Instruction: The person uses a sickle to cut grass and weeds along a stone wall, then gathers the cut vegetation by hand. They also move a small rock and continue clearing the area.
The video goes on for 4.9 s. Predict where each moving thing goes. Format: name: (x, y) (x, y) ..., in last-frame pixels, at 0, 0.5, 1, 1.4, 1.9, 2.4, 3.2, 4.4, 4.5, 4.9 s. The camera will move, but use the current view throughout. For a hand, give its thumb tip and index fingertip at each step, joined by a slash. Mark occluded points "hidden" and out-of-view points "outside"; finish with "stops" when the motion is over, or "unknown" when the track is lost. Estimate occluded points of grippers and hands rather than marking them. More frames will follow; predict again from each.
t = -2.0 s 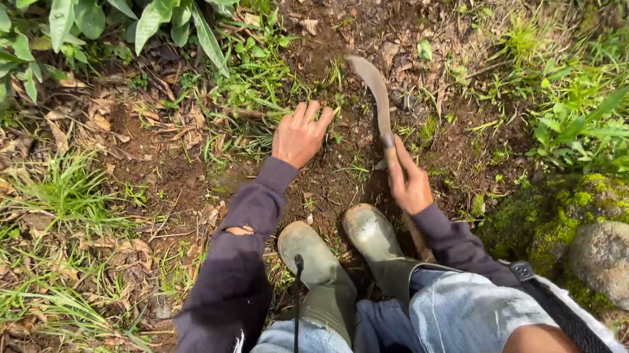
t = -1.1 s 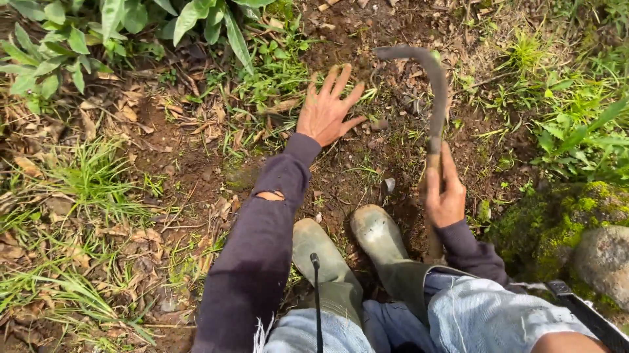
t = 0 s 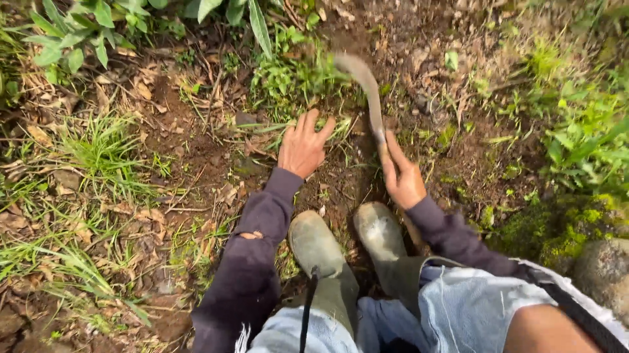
curved sickle with wooden handle: (379, 134) (377, 124) (383, 150) (406, 180) (370, 103) (362, 136) (385, 167) (343, 110) (348, 118) (331, 109)
bunch of leafy green weeds: (292, 83) (298, 90) (284, 84) (280, 84) (263, 87) (288, 98) (272, 81) (267, 81) (269, 86) (285, 116)
left hand: (312, 137)/(327, 123) (315, 139)/(336, 122) (328, 106)/(357, 75) (314, 117)/(339, 92) (269, 114)/(263, 97) (309, 148)/(316, 131) (316, 139)/(326, 75) (268, 81)/(268, 92) (270, 93)/(270, 86) (269, 118)/(273, 111)
right hand: (384, 160)/(385, 133) (383, 148)/(383, 124) (390, 173)/(392, 147) (412, 207)/(413, 179) (375, 130)/(377, 103) (371, 159)/(371, 133) (392, 190)/(396, 164) (354, 129)/(350, 106) (358, 138)/(354, 115) (342, 128)/(335, 104)

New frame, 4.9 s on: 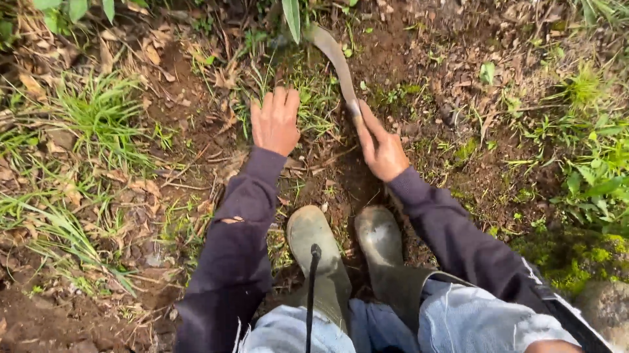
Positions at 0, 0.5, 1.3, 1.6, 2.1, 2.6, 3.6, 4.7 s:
curved sickle with wooden handle: (354, 107) (370, 160) (400, 129) (397, 155) (405, 141) (434, 126) (376, 133) (352, 141)
bunch of leafy green weeds: (300, 103) (299, 140) (319, 112) (310, 123) (303, 123) (294, 122) (266, 155) (280, 158)
left hand: (284, 104)/(290, 97) (300, 164)/(301, 135) (323, 103)/(321, 92) (306, 106)/(308, 103) (303, 106)/(307, 105) (297, 106)/(301, 104) (254, 142)/(258, 120) (271, 160)/(269, 137)
right hand: (361, 129)/(359, 102) (378, 185)/(377, 158) (409, 138)/(392, 148) (396, 166)/(397, 182) (403, 152)/(400, 161) (429, 138)/(414, 155) (376, 150)/(377, 154) (353, 155)/(359, 166)

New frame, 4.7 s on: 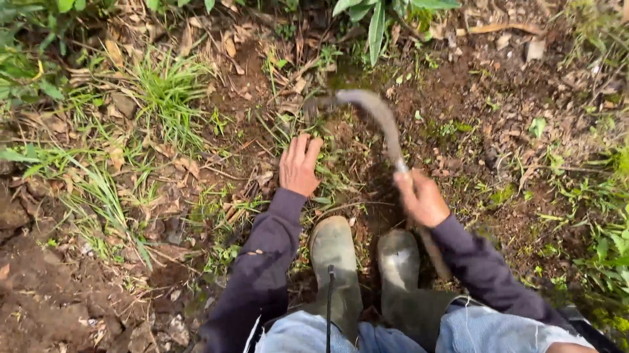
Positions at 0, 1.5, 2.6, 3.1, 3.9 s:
curved sickle with wooden handle: (400, 165) (426, 175) (441, 161) (433, 178) (404, 195)
bunch of leafy green weeds: (319, 167) (317, 194) (271, 226) (312, 254) (312, 254)
left hand: (312, 166)/(319, 144) (332, 179)/(334, 118) (351, 224)/(345, 180) (356, 211)/(358, 209) (337, 141)/(341, 134)
right hand: (399, 179)/(401, 190) (421, 183)/(417, 198) (428, 175)/(420, 179) (426, 187)/(416, 206) (400, 214)/(403, 208)

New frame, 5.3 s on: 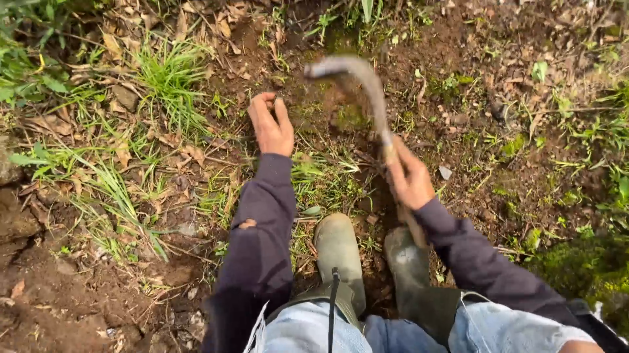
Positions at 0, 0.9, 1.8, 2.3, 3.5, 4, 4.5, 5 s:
curved sickle with wooden handle: (386, 138) (425, 166) (362, 192) (357, 151) (298, 97) (273, 82) (261, 76) (216, 91)
bunch of leafy green weeds: (319, 178) (319, 178) (319, 178) (285, 210) (287, 202) stops
tuft of long green grass: (169, 78) (169, 78) (169, 78) (169, 78) (169, 78) (169, 78) (162, 78) (186, 85)
left hand: (275, 102)/(274, 98) (358, 148)/(348, 112) (293, 165)/(245, 131) (289, 192)/(276, 181) (249, 124)/(248, 124) (203, 160)/(202, 155) (169, 97)/(146, 82) (199, 114)/(188, 111)
right hand: (385, 155)/(386, 133) (427, 185)/(430, 165) (374, 211)/(368, 189) (364, 178)/(362, 153) (307, 108)/(306, 105) (280, 92)/(268, 76) (265, 89)/(264, 69) (224, 101)/(216, 82)

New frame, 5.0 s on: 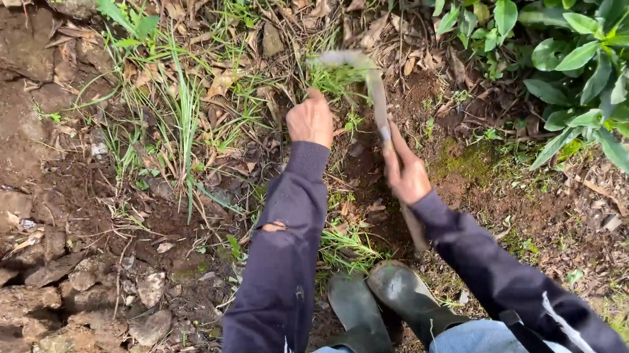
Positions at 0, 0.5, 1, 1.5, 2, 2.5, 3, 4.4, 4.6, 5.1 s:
curved sickle with wooden handle: (385, 132) (383, 139) (382, 147) (383, 165) (440, 116) (456, 112) (428, 119) (437, 128) (404, 146) (379, 165)
tuft of long green grass: (332, 78) (334, 88) (332, 106) (324, 128) (332, 124) (335, 128) (333, 132) (251, 199) stops
left hand: (318, 108)/(308, 96) (309, 107)/(311, 104) (306, 124)/(307, 116) (304, 144)/(305, 138) (308, 155)/(310, 147) (312, 154)/(312, 150) (314, 147)/(316, 158) (315, 115)/(313, 114) (311, 115)/(312, 117) (311, 143)/(306, 144)
right hand: (389, 149)/(390, 123) (387, 163)/(390, 133) (389, 166)/(389, 138) (383, 189)/(384, 164) (412, 149)/(413, 125) (445, 134)/(459, 102) (394, 181)/(398, 156) (432, 137)/(417, 136) (400, 155)/(397, 168) (378, 174)/(379, 189)

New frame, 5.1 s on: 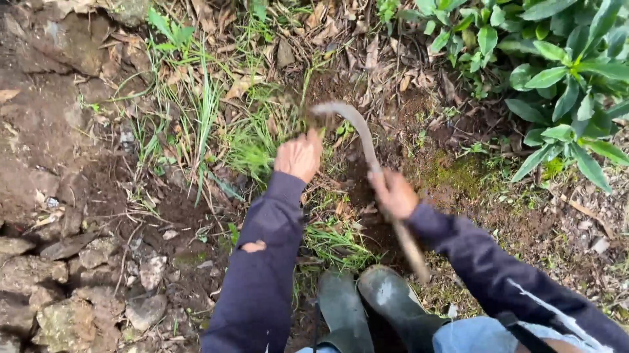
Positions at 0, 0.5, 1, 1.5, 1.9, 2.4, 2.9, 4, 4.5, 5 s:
curved sickle with wooden handle: (374, 167) (401, 207) (403, 164) (390, 170) (404, 178) (393, 188) (438, 175) (387, 167) (402, 161) (425, 154)
left hand: (314, 141)/(310, 143) (361, 160)/(351, 147) (319, 169)/(322, 157) (323, 142)/(317, 123) (314, 152)/(313, 143) (309, 155)/(314, 150) (308, 180)/(311, 178) (299, 143)/(294, 141) (295, 145)/(300, 148) (295, 148)/(301, 150)
right hand: (373, 174)/(374, 189) (398, 214)/(401, 227) (397, 176)/(402, 168) (395, 183)/(391, 190) (398, 194)/(398, 200) (393, 203)/(391, 214) (431, 185)/(418, 196) (387, 180)/(388, 198) (399, 172)/(388, 188) (419, 168)/(404, 183)

